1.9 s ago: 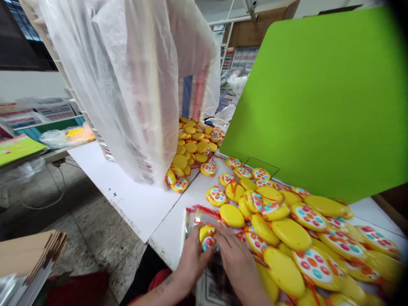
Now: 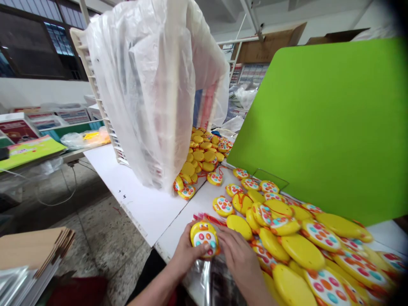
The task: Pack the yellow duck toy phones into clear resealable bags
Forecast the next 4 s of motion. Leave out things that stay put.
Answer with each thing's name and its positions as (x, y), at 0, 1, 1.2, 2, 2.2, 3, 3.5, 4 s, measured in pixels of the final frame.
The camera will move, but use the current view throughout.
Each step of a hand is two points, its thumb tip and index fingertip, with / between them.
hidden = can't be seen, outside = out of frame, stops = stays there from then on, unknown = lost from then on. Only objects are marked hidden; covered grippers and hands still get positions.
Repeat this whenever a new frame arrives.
yellow duck toy phone: (204, 239) (207, 244) (207, 244) (207, 246) (207, 247) (210, 254) (209, 254) (213, 264)
left hand: (212, 246)/(201, 225) (217, 255)/(206, 228) (218, 256)/(207, 230) (214, 259)/(209, 233) (213, 262)/(211, 234) (219, 265)/(210, 239) (213, 264)/(207, 242) (217, 276)/(218, 247)
right hand: (225, 241)/(216, 235) (224, 246)/(210, 239) (223, 244)/(213, 240) (220, 247)/(212, 248) (220, 248)/(211, 248) (221, 247)/(213, 249) (232, 257)/(221, 259) (228, 256)/(214, 257)

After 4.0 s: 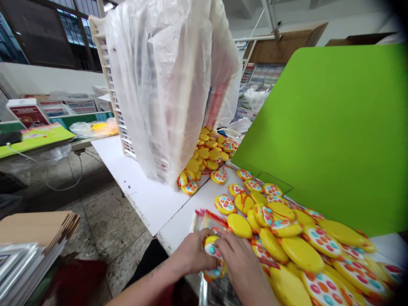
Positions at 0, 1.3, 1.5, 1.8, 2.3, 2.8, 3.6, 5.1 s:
yellow duck toy phone: (214, 256) (212, 241) (212, 241) (211, 241) (203, 223) (213, 223) (264, 250) (270, 253)
stack of clear resealable bags: (217, 287) (217, 287) (217, 287) (217, 287) (217, 287) (217, 287) (238, 248) (236, 249)
left hand: (217, 267)/(219, 241) (223, 248)/(213, 228) (222, 250)/(213, 229) (223, 248)/(213, 228) (210, 225)/(200, 214) (213, 214)/(210, 206) (218, 230)/(225, 227) (190, 217)/(199, 208)
right hand: (229, 249)/(215, 249) (227, 243)/(222, 239) (226, 242)/(220, 239) (227, 243)/(221, 240) (226, 240)/(220, 241) (221, 222)/(220, 210) (262, 245)/(256, 231) (232, 269)/(225, 258)

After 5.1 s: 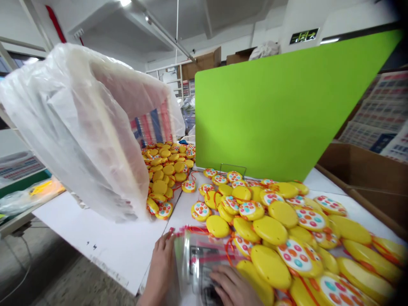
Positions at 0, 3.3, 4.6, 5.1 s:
stack of clear resealable bags: (203, 268) (217, 277) outside outside
left hand: (169, 249)/(176, 233) (199, 276)/(195, 275) (202, 287)/(206, 266) (215, 285)/(214, 278)
right hand: (219, 285)/(210, 277) (237, 286)/(235, 286) outside/(255, 277) unknown

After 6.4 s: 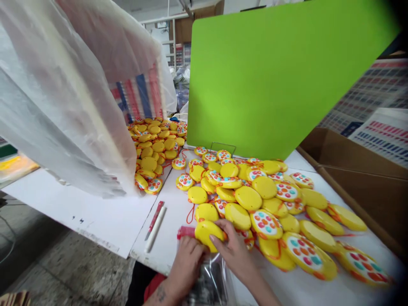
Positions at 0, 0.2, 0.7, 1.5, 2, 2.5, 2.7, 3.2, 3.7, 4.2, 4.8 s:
yellow duck toy phone: (210, 235) (207, 260) (209, 287) (214, 277) (218, 283) (216, 281) (215, 280) (218, 282) (400, 203) hidden hidden
clear resealable bag: (207, 274) (207, 277) (208, 277) (210, 271) (215, 276) (212, 275) (211, 273) (212, 279) (401, 203) hidden hidden
yellow duck toy phone: (303, 252) (303, 252) (303, 252) (303, 252) (303, 252) (303, 252) (303, 252) (303, 252) (303, 252) (309, 245) (221, 239)
pink adhesive backing strip: hidden hidden (201, 234) (202, 232) (245, 273) (302, 284) stops
left hand: (204, 253)/(207, 254) (202, 250)/(206, 249) (203, 252)/(206, 255) (200, 243)/(199, 248) (205, 247)/(210, 253) (206, 249)/(205, 254) (203, 250)/(206, 244) (199, 251)/(198, 265) (201, 254)/(203, 245) (203, 249)/(206, 252) (209, 254)/(209, 254)
right hand: (213, 235)/(213, 226) (209, 239)/(203, 235) (220, 246)/(214, 238) (224, 246)/(219, 236) (252, 252)/(249, 249) (261, 274)/(256, 261) (233, 257)/(228, 252) (237, 254)/(232, 247) (297, 250)/(314, 232) (301, 250)/(312, 234) (226, 243)/(225, 224)

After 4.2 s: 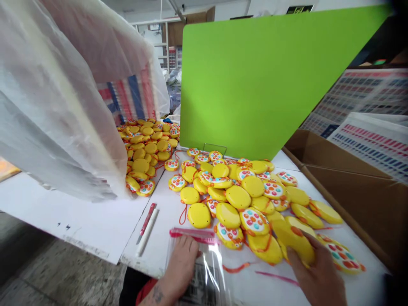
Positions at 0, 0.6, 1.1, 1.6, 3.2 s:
yellow duck toy phone: (293, 240) (212, 239) (202, 264) (196, 277) (203, 284)
pink adhesive backing strip: hidden (186, 233) (194, 235) (195, 235) hidden
left hand: (195, 250)/(198, 253) (201, 255)/(201, 255) (198, 251)/(201, 255) (181, 235)/(180, 240) (197, 249)/(194, 253)
right hand: (286, 245)/(296, 230) (217, 242)/(216, 224) (218, 246)/(215, 236) (212, 249)/(205, 238) unknown

